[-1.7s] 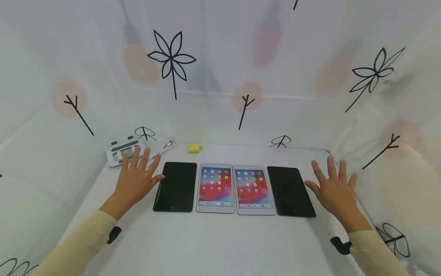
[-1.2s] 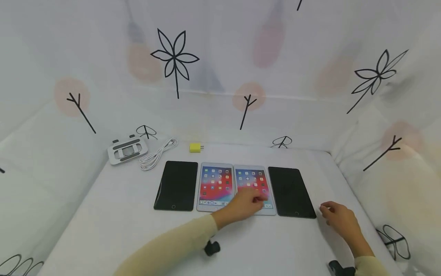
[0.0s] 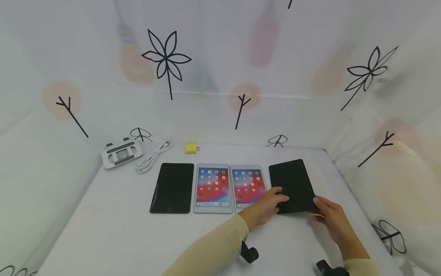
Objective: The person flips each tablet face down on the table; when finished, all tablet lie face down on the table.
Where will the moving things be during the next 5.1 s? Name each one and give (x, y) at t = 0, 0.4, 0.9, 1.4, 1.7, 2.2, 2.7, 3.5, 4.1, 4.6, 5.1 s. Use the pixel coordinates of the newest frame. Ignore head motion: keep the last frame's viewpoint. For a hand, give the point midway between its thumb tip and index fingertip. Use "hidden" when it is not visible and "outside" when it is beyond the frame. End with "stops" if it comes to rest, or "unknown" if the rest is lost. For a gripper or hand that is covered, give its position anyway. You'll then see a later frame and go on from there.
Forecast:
dark gray tablet with black screen: (293, 186) (286, 181) (277, 179) (278, 180) (283, 182) (288, 189) stops
left hand: (294, 194) (288, 182) (290, 182) (291, 185) (286, 184) (283, 197) (285, 202) (284, 200) (265, 196) (243, 186) (247, 186)
right hand: (321, 199) (305, 191) (292, 190) (293, 191) (305, 183) (307, 185) (307, 187) (309, 189) (309, 182) (277, 181) (277, 181)

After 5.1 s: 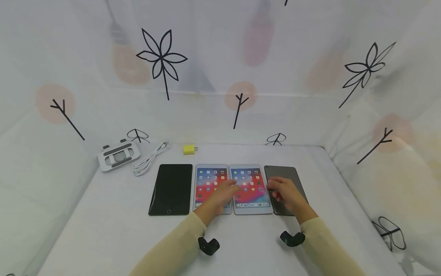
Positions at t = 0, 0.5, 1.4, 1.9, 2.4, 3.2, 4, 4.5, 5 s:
gold tablet with white front: (250, 189) (249, 183) (245, 179) (252, 185) (251, 189) stops
left hand: (246, 186) (251, 180) (247, 178) (247, 186) (243, 190) (244, 192) (245, 192) (208, 193) (206, 195)
right hand: (276, 180) (267, 173) (259, 182) (271, 182) (271, 184) (272, 190) (272, 191) (261, 180) (239, 172)

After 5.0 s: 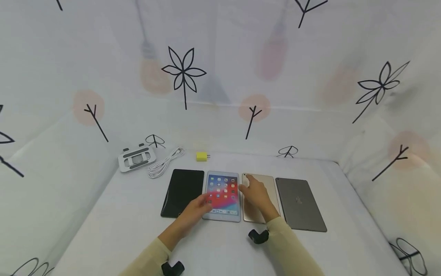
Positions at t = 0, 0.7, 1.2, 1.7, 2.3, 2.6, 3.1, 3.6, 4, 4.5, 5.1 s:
gold tablet with white front: (223, 195) (222, 195) (222, 195) (222, 193) (219, 189) (217, 186) (214, 184) (219, 186) (219, 191) (219, 195) (220, 197)
left hand: (217, 200) (217, 199) (217, 199) (217, 198) (222, 194) (223, 189) (223, 188) (217, 187) (210, 194) (210, 201) (214, 201)
right hand: (249, 180) (245, 187) (244, 189) (243, 193) (236, 183) (229, 183) (222, 188) (237, 185) (238, 187) (239, 189) (238, 192)

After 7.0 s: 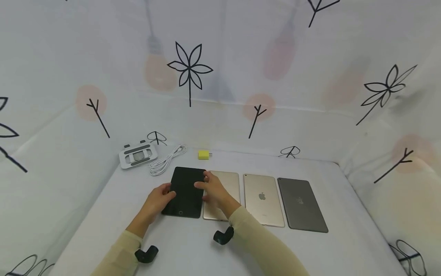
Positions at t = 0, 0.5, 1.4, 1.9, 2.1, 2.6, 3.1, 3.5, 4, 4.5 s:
dark gray tablet with black screen: (185, 192) (185, 192) (186, 183) (184, 177) (183, 177) (183, 178) (182, 184) (181, 188) stops
left hand: (178, 189) (179, 189) (194, 186) (187, 181) (183, 181) (173, 182) (170, 192) (169, 197) (166, 198) (163, 197)
right hand: (205, 178) (207, 178) (199, 174) (194, 174) (194, 177) (204, 175) (204, 179) (203, 182) (204, 184) (203, 186)

